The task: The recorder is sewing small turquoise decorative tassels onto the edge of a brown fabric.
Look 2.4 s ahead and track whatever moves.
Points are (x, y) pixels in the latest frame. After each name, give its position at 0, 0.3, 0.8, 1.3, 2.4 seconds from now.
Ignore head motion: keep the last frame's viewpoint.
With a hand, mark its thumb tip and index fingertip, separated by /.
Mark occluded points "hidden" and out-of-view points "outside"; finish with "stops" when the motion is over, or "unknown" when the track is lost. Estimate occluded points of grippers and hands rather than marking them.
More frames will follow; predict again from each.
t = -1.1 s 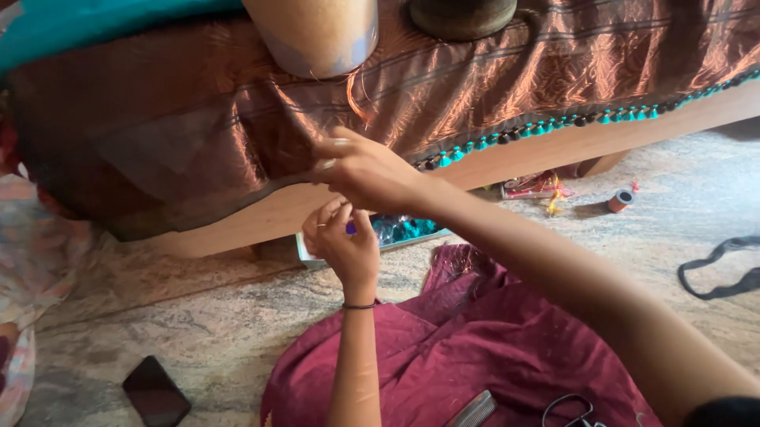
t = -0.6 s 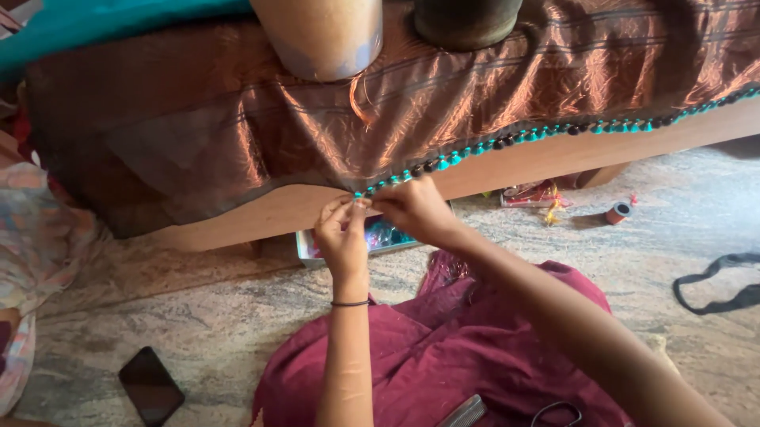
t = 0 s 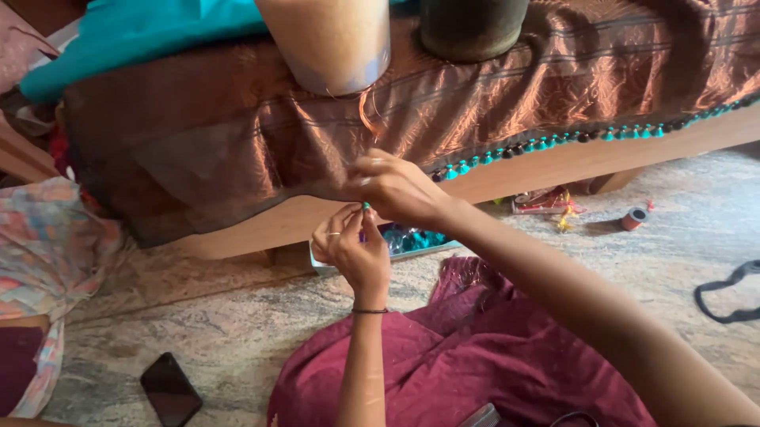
right hand: (367, 200)/(356, 196) (379, 216)/(373, 212) (384, 209)/(372, 201) (364, 196)/(358, 191) (390, 217)/(386, 211)

